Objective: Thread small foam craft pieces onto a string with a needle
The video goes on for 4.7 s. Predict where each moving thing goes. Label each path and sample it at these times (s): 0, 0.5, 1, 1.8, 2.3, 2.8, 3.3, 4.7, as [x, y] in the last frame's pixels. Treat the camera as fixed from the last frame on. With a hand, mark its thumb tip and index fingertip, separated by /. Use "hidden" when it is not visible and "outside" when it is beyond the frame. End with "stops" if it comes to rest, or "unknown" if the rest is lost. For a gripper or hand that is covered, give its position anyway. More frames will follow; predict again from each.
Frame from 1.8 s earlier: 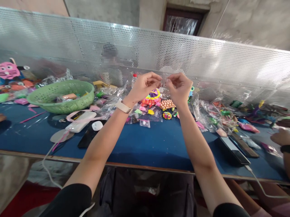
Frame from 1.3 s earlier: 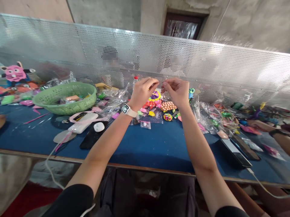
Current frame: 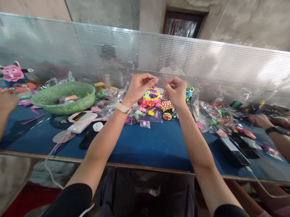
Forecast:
thin clear string with needle: [161, 81] [157, 82] [159, 81] [160, 77] [160, 79] [161, 79] [161, 77] [153, 86]
left hand: [161, 78]/[156, 82] [154, 75]/[152, 84] [158, 74]/[157, 88] [156, 80]/[159, 77] [159, 78]/[158, 80] [163, 86]/[158, 77] [160, 79]/[159, 80] [147, 71]/[146, 87]
right hand: [160, 81]/[164, 87] [157, 80]/[160, 87] [157, 80]/[159, 82] [161, 77]/[161, 83] [162, 79]/[160, 83] [161, 78]/[161, 83] [164, 78]/[162, 80] [159, 82]/[160, 85]

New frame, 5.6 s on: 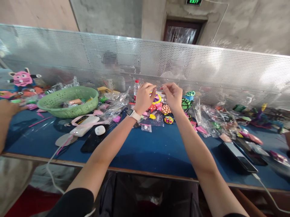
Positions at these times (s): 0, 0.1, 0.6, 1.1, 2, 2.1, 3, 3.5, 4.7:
thin clear string with needle: [159, 86] [160, 88] [158, 90] [157, 90] [161, 92] [161, 92] [155, 94] [159, 95] [162, 93]
left hand: [157, 90]/[158, 91] [158, 90]/[158, 92] [160, 95]/[158, 91] [160, 101]/[157, 93] [164, 105]/[160, 104] [163, 105]/[160, 103] [159, 103]/[157, 102] [160, 104]/[158, 105] [161, 99]/[162, 98]
right hand: [161, 84]/[162, 88] [161, 85]/[161, 88] [162, 87]/[161, 89] [160, 88]/[160, 90] [161, 87]/[161, 91] [163, 86]/[162, 91] [156, 89]/[158, 94] [158, 89]/[160, 93] [165, 87]/[165, 90]

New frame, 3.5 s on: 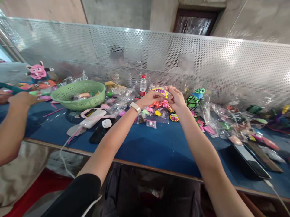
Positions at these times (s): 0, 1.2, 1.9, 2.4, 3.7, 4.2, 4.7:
left hand: [167, 101]/[165, 101] [168, 95]/[168, 94] [169, 91]/[165, 95] [161, 85]/[158, 90] [167, 88]/[163, 91] [165, 90]/[164, 91] [167, 90]/[164, 92]
right hand: [166, 85]/[167, 89] [173, 83]/[173, 86] [173, 88]/[170, 89] [172, 85]/[172, 88] [168, 83]/[169, 86] [169, 83]/[169, 86] [167, 86]/[169, 89]

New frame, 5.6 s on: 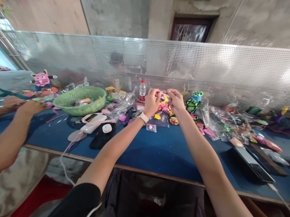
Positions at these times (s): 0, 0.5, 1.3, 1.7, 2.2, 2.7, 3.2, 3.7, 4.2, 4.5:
thin clear string with needle: [164, 91] [164, 92] [166, 90] [164, 90] [170, 92] [169, 94] [166, 92] [167, 89] [169, 92] [168, 94]
left hand: [161, 92]/[161, 94] [163, 93]/[163, 94] [164, 98]/[163, 95] [164, 95]/[163, 94] [166, 96]/[167, 99] [166, 99]/[165, 98] [160, 95]/[163, 94] [165, 92]/[165, 90] [168, 95]/[167, 94] [168, 96]/[165, 95]
right hand: [165, 88]/[167, 92] [165, 88]/[168, 91] [166, 85]/[167, 88] [163, 88]/[165, 91] [173, 86]/[173, 89] [173, 86]/[173, 87] [170, 87]/[171, 90] [169, 86]/[170, 89] [168, 88]/[171, 91] [167, 91]/[170, 93]

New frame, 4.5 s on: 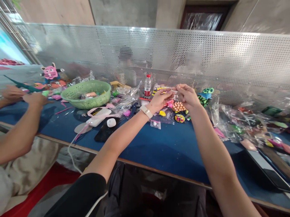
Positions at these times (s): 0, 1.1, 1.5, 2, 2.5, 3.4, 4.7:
thin clear string with needle: [175, 89] [174, 88] [174, 86] [173, 85] [173, 86] [175, 86] [173, 83]
left hand: [175, 91]/[172, 90] [173, 89]/[172, 96] [171, 85]/[167, 92] [172, 86]/[170, 90] [174, 86]/[172, 92] [175, 88]/[172, 94] [173, 82]/[167, 90]
right hand: [174, 85]/[177, 88] [174, 85]/[173, 87] [179, 82]/[178, 85] [175, 81]/[176, 83] [175, 81]/[176, 86] [175, 82]/[177, 85] [175, 83]/[174, 81]

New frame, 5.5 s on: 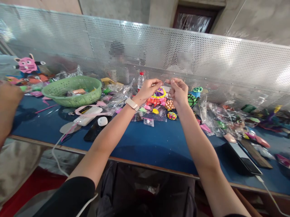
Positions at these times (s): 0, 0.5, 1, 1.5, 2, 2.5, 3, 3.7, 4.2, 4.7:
left hand: [166, 82]/[162, 87] [167, 82]/[163, 83] [170, 82]/[167, 88] [168, 85]/[167, 87] [169, 84]/[166, 86] [159, 79]/[161, 76] [160, 79]/[162, 80] [161, 80]/[161, 83] [166, 77]/[162, 85] [166, 73]/[164, 78]
right hand: [169, 77]/[169, 82] [171, 75]/[171, 78] [169, 75]/[171, 76] [168, 80]/[165, 80] [169, 79]/[166, 77] [163, 81]/[161, 83] [166, 81]/[161, 83] [168, 81]/[161, 82] [172, 83]/[165, 83] [172, 77]/[163, 78]

